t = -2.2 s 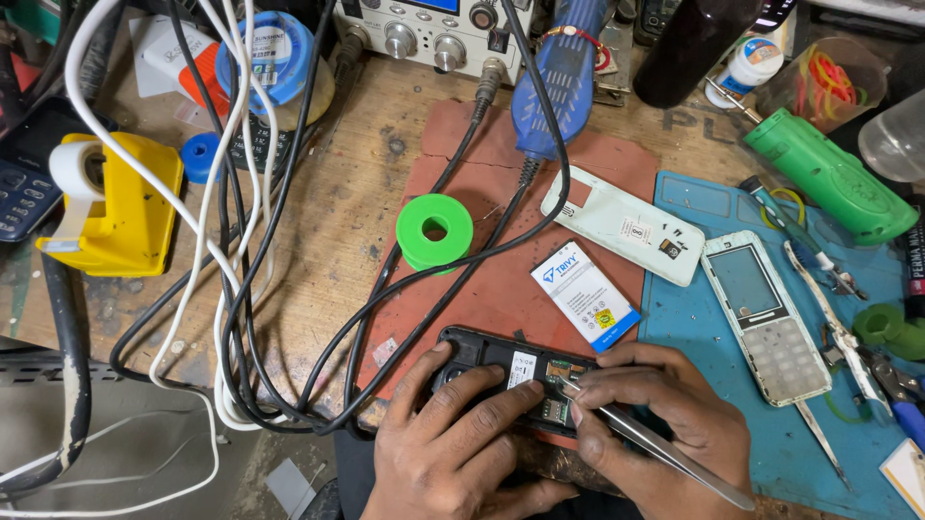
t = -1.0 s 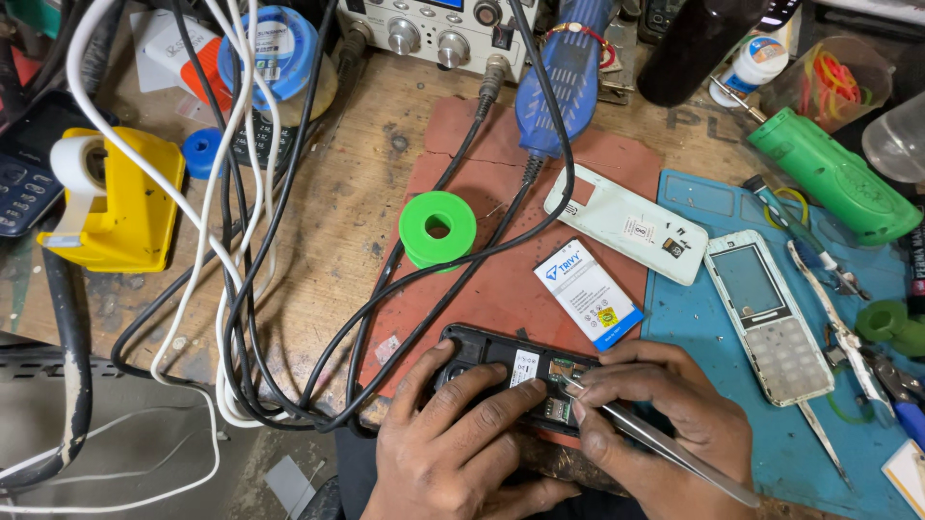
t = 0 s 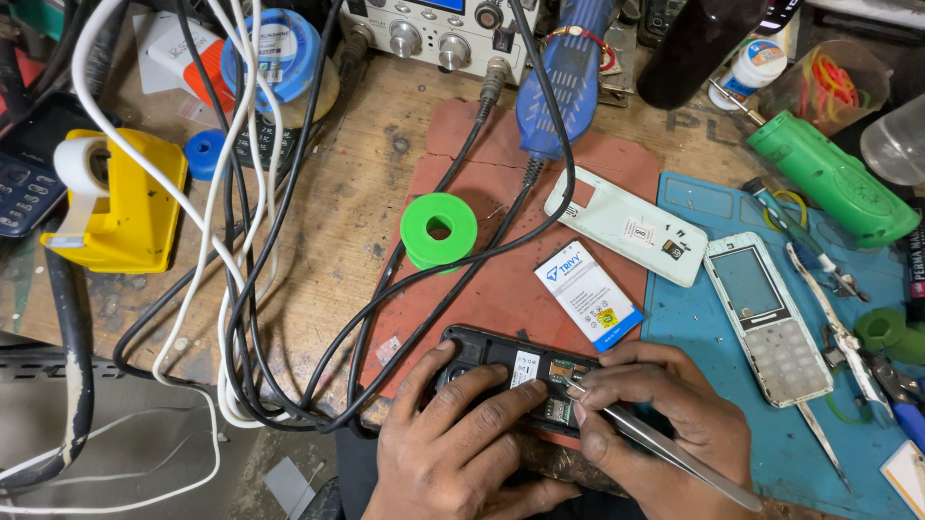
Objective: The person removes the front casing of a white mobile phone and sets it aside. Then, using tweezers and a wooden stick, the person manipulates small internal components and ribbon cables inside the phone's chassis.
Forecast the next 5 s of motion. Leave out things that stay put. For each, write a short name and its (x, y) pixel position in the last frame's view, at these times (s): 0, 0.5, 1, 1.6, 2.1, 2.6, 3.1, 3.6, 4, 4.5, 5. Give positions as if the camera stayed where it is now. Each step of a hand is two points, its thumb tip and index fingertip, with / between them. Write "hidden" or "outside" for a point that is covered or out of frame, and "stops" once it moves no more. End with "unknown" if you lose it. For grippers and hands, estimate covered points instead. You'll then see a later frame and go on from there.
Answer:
curved metal tweezers: (661, 445) (659, 446) (657, 443) (661, 447) (661, 449) (662, 450) (661, 448) (662, 447) (660, 445) (717, 463) (671, 449)
right hand: (581, 424)/(592, 396) (585, 423)/(592, 392) (583, 422)/(591, 397) (581, 424)/(590, 397) (583, 424)/(589, 397) (581, 422)/(592, 397) (579, 423)/(592, 399) (582, 423)/(589, 396) (584, 424)/(591, 397) (650, 410)/(656, 409) (624, 430)/(628, 388)

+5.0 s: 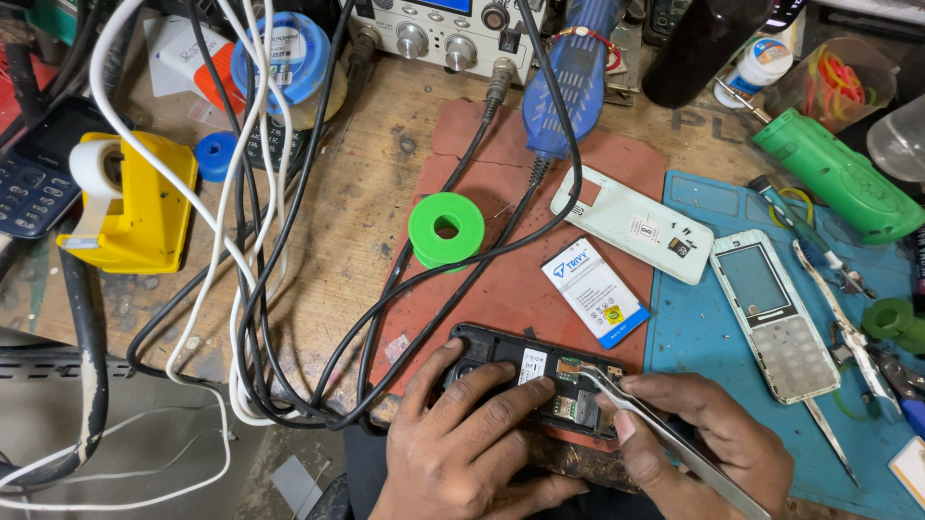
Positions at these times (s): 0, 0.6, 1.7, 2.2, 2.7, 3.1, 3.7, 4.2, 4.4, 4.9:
curved metal tweezers: (676, 445) (678, 447) (662, 437) (661, 431) (673, 439) (668, 453) (668, 452) (659, 459) (648, 456) (661, 456)
right hand: (630, 426)/(633, 385) (624, 439)/(629, 404) (620, 432)/(629, 400) (608, 427)/(622, 394) (609, 430)/(625, 402) (602, 436)/(624, 409) (599, 428)/(616, 398) (598, 430)/(610, 394) (592, 437)/(605, 398) (604, 438)/(619, 402)

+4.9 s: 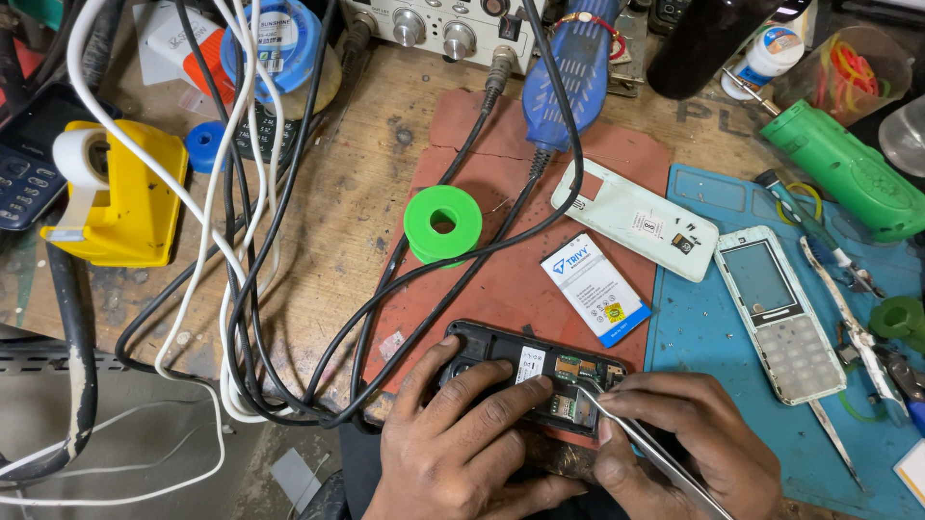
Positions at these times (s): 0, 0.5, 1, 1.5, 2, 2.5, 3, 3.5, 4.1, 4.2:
right hand: (602, 436)/(617, 400) (600, 438)/(612, 403) (600, 434)/(610, 402) (621, 417)/(628, 386) (625, 439)/(638, 395) (609, 441)/(620, 405) (602, 447)/(614, 406) (599, 441)/(612, 395) (603, 447)/(616, 404) (606, 446)/(620, 406)

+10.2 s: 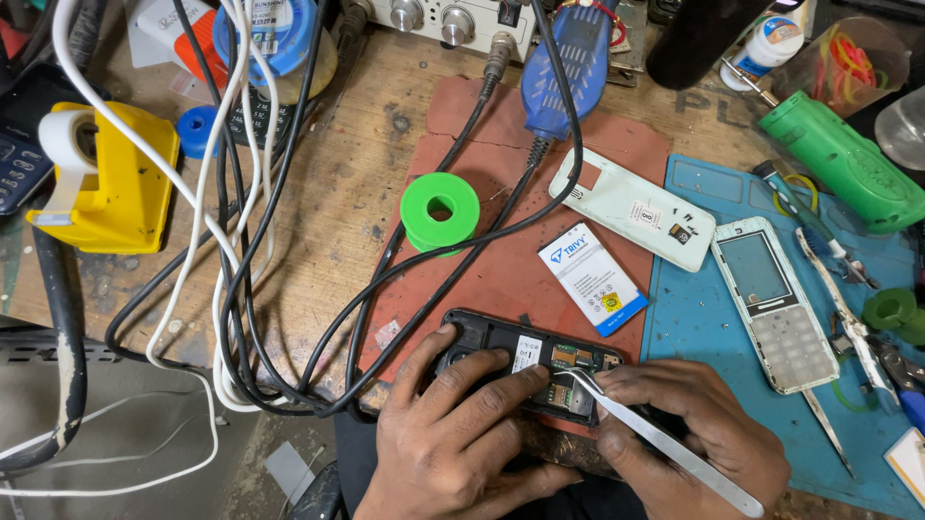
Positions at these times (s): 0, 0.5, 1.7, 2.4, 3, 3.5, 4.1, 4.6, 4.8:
curved metal tweezers: (663, 441) (663, 440) (651, 435) (655, 440) (793, 443) (833, 433) (826, 434) (766, 439) (734, 397)
small gray metal shield plate: (581, 399) (581, 399) (581, 399) (581, 399) (657, 417) (678, 397) stops
right hand: (601, 414)/(623, 384) (601, 421)/(619, 389) (598, 420)/(611, 379) (597, 421)/(613, 383) (743, 402)/(759, 398) (847, 422)/(812, 401) (856, 440)/(800, 392) (729, 424)/(748, 408) (714, 424)/(732, 409)

